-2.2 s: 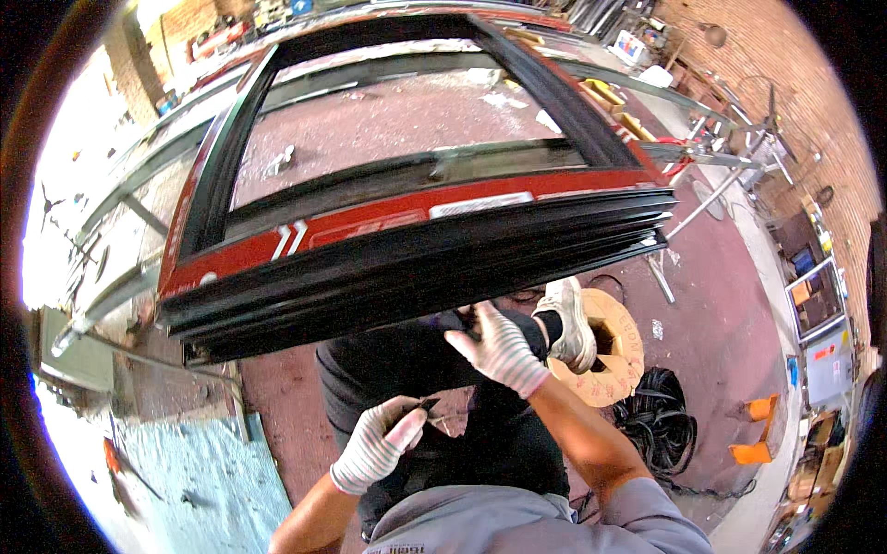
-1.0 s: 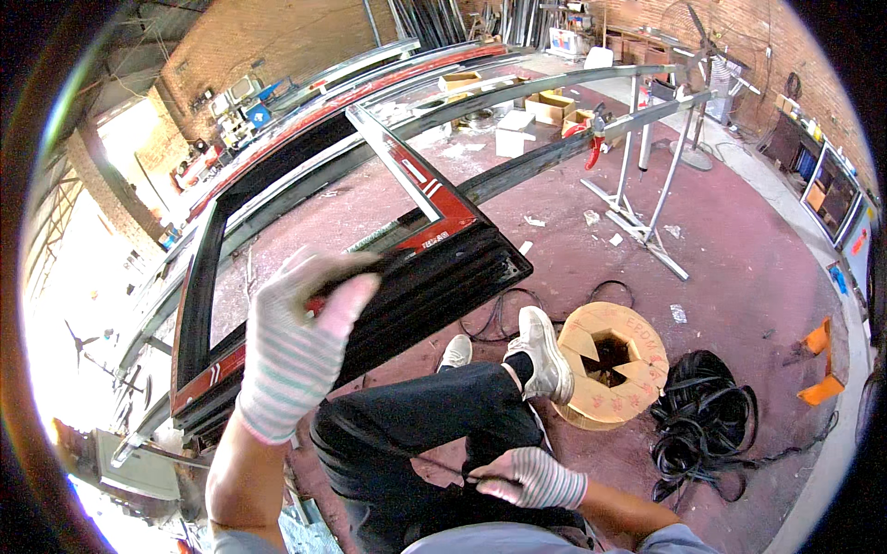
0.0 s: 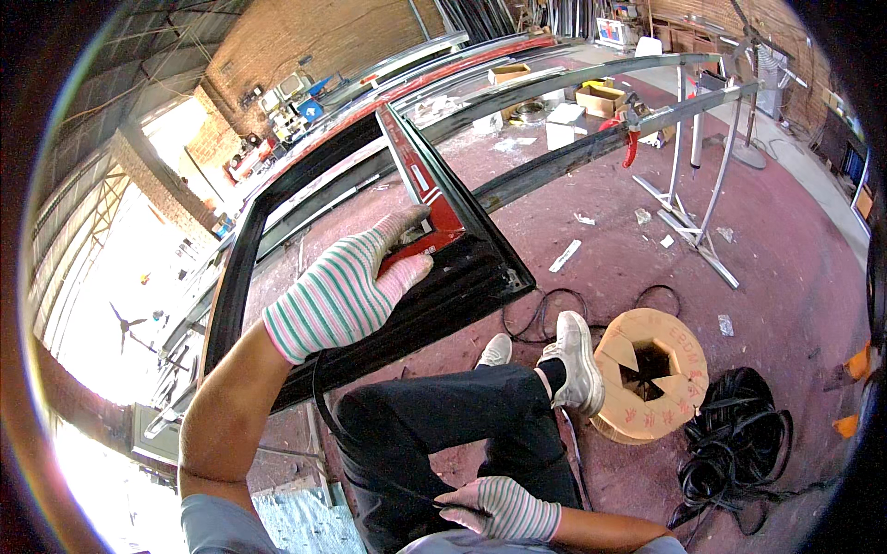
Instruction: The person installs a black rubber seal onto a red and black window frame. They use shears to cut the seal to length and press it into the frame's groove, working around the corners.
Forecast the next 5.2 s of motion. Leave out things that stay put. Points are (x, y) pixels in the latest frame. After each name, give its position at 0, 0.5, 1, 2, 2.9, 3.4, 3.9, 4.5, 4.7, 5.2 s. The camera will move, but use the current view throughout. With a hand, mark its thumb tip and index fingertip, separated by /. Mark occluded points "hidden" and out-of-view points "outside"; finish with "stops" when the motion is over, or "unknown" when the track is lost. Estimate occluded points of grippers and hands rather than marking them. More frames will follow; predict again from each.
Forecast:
red and black window frame: (353, 256) (353, 256) (353, 256) (353, 256) (363, 236) (360, 244) stops
black rubber seal strip: (340, 436) (335, 432) (342, 431) (399, 404) (425, 383) (396, 387) (307, 391) (297, 388) stops
left hand: (423, 262)/(429, 213) (442, 255)/(438, 199) (428, 265)/(425, 219) (389, 291)/(390, 279) (408, 288)/(401, 267) (431, 273)/(405, 257) (426, 265)/(408, 257) (407, 278)/(394, 271) stops
right hand: (444, 516)/(437, 501) (443, 512)/(436, 497) (449, 505)/(444, 490) (489, 418)/(489, 385) (517, 308)/(527, 258) (416, 464)/(410, 457) (331, 436)/(328, 441) (311, 430)/(305, 429) stops

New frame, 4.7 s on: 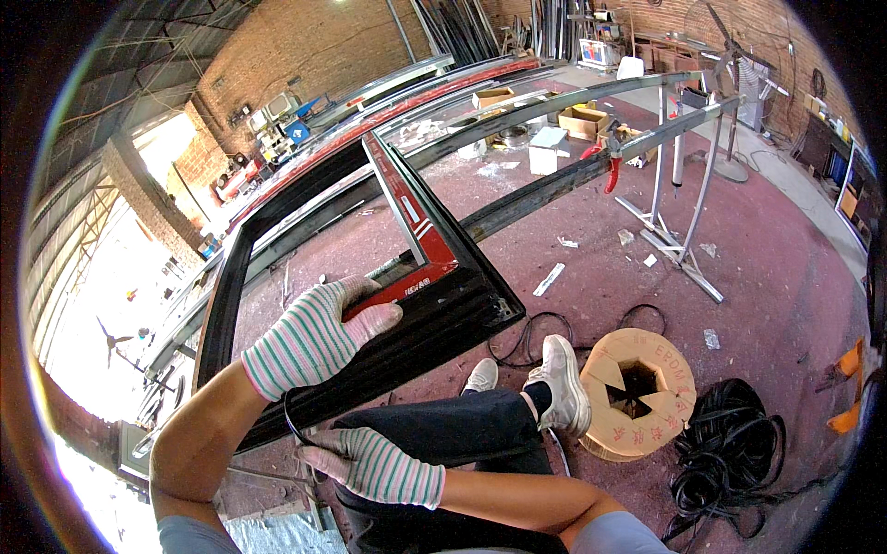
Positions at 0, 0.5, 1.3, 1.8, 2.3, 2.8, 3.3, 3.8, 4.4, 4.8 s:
red and black window frame: (349, 277) (349, 277) (352, 267) (360, 261) (343, 271) (331, 280) (326, 296) stops
black rubber seal strip: (288, 415) (288, 415) (293, 401) (292, 396) (293, 395) (278, 395) (287, 392) (354, 427) (279, 435) (254, 440)
left hand: (394, 310)/(382, 302) (390, 312)/(381, 303) (448, 307)/(459, 252) (451, 282)/(462, 263) (442, 292)/(459, 254) (384, 319)/(379, 303) (376, 324)/(372, 301) (389, 318)/(392, 290) (372, 330)/(372, 308) (354, 338)/(349, 313)
right hand: (304, 456)/(299, 456) (307, 452)/(301, 450) (315, 449)/(309, 440) (317, 451)/(312, 442) (324, 447)/(319, 436) (283, 417)/(273, 413) (275, 396)/(269, 403) (338, 476)/(337, 464) (289, 476)/(291, 477) (256, 449)/(256, 451)

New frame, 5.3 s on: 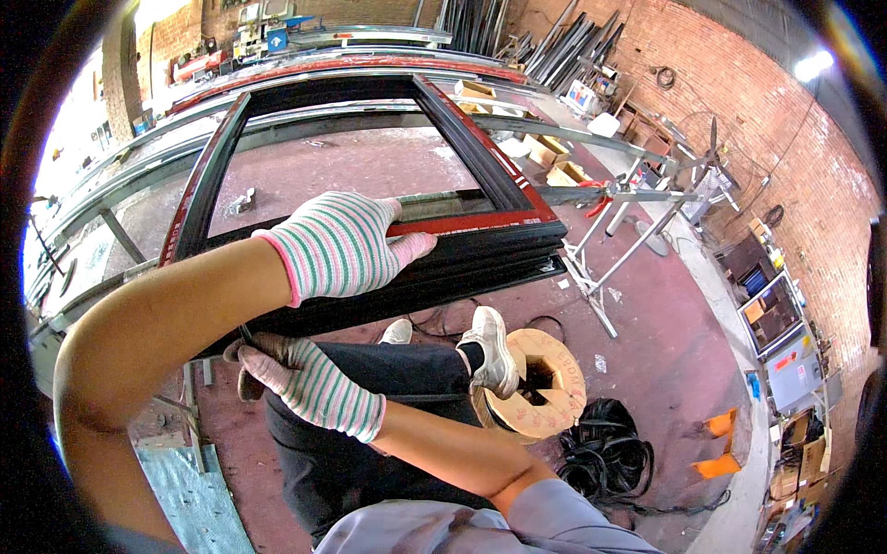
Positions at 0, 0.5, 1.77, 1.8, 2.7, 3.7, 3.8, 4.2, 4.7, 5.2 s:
red and black window frame: (360, 194) (361, 198) (362, 191) (360, 194) (369, 213) stops
black rubber seal strip: (247, 335) (333, 333) (514, 304) (515, 308) (490, 350) (363, 315) (360, 307) (374, 304) (374, 296) (377, 296)
dark-handled metal shears: hidden hidden hidden hidden hidden hidden hidden (430, 411) (363, 431) (356, 428)
left hand: (427, 244)/(381, 227) (500, 236)/(445, 234) (272, 333)/(323, 347) (271, 334)/(323, 345) (401, 444)/(427, 457) (245, 347)/(263, 365) (244, 342)/(258, 358) (256, 338)/(270, 345) (248, 331)/(264, 334) (252, 339)/(265, 342)
right hand: (243, 360)/(229, 352) (319, 366)/(303, 376) (457, 400)/(442, 394) (460, 410)/(447, 405) (454, 475)/(454, 466) (389, 282)/(374, 279) (387, 292)/(382, 287) (406, 429)/(416, 429) (350, 474)/(362, 469) (335, 463)/(354, 465)

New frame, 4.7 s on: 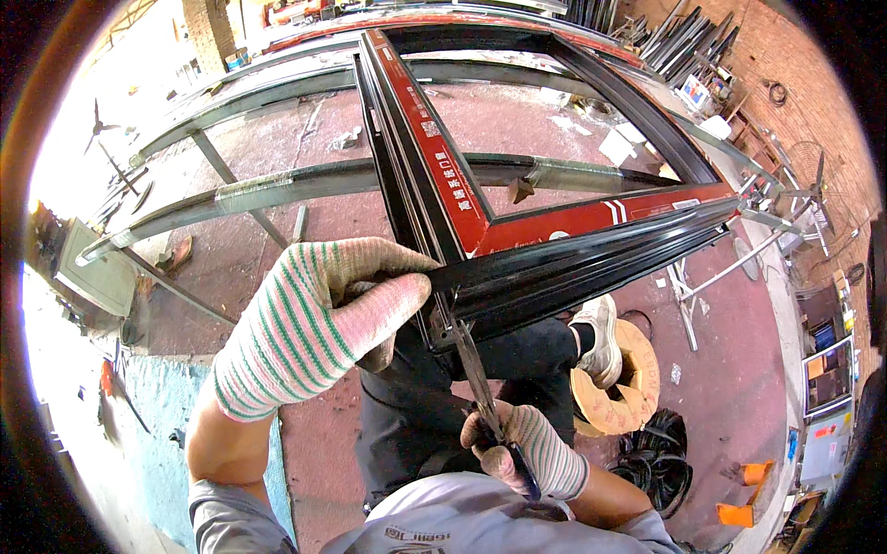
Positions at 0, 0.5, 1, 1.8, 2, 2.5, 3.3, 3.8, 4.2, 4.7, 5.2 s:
black rubber seal strip: (527, 259) (529, 259) (536, 262) (535, 263) (535, 262) (538, 261) (565, 258) (558, 255) (571, 275) (619, 301) (609, 299)
dark-handled metal shears: (488, 404) (486, 402) (486, 391) (488, 382) (490, 384) (493, 385) (570, 402) (558, 428) (608, 417) (628, 418) (646, 424)
left hand: (419, 280)/(424, 285) (416, 291)/(424, 294) (418, 300)/(431, 296) (422, 300)/(437, 296) (421, 303)/(433, 298) (420, 314)/(431, 308) (182, 306)/(175, 291) (474, 326)/(461, 260) (483, 326)/(489, 310) (580, 432)/(628, 407) (591, 417)/(636, 391)
right hand: (465, 450)/(472, 444) (461, 441)/(466, 439) (449, 427)/(458, 404) (447, 419)/(471, 411) (449, 423)/(474, 416) (447, 434)/(474, 418) (564, 436)/(527, 431) (537, 448)/(513, 446) (609, 449)/(568, 413) (612, 444)/(587, 409) (660, 441)/(596, 424)

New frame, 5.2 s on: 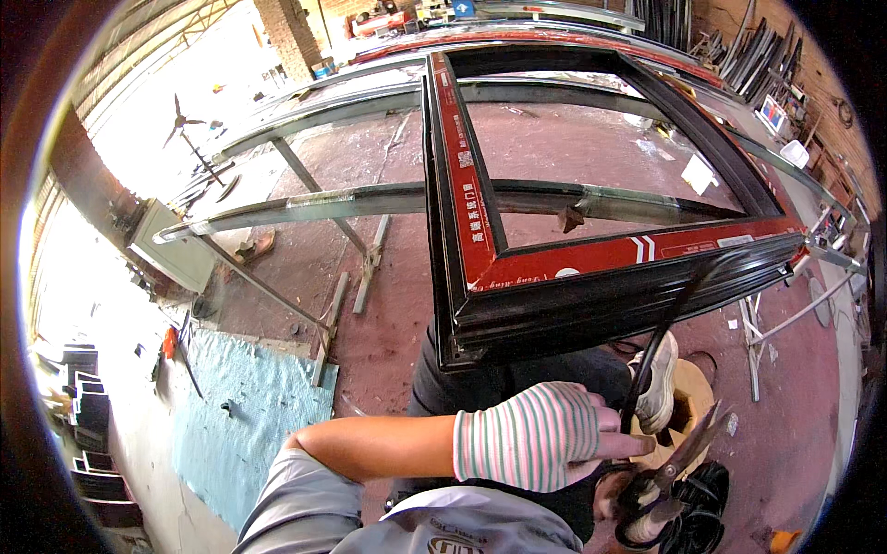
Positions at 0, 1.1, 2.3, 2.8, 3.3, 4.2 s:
black rubber seal strip: (658, 339) (682, 332) (693, 327) (685, 326) (691, 318) (684, 323)
dark-handled metal shears: (665, 478) (533, 467) (579, 468) (527, 477) (477, 456) (468, 449)
left hand: (600, 460)/(651, 442) (509, 446)/(548, 419) (542, 498)/(584, 456) (507, 475)/(530, 475) (419, 362)/(444, 362) (440, 385)/(523, 238)
right hand: (671, 500)/(618, 468) (533, 513)/(535, 474) (568, 457)/(586, 388) (524, 453)/(506, 427) (490, 418)/(467, 403) (470, 418)/(452, 369)

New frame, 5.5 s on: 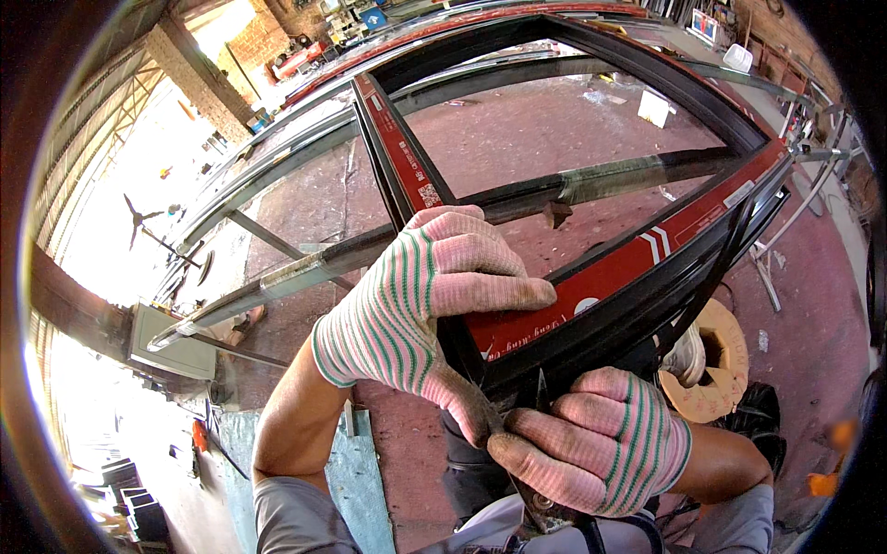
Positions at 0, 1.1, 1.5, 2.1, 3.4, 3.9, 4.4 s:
dark-handled metal shears: (541, 499) (544, 501) (545, 502) (547, 508) (623, 505) (656, 486) (671, 451)
left hand: (468, 440)/(546, 295) (477, 445)/(544, 292) (482, 442)/(546, 298) (482, 432)/(546, 298) (479, 439)/(468, 426) (601, 525)/(601, 486) (631, 481)/(626, 462)
right hand: (534, 477)/(494, 440) (529, 474)/(499, 452) (530, 470)/(500, 449) (547, 482)/(510, 454) (606, 465)/(595, 450) (668, 432)/(666, 422) (665, 462)/(658, 447)

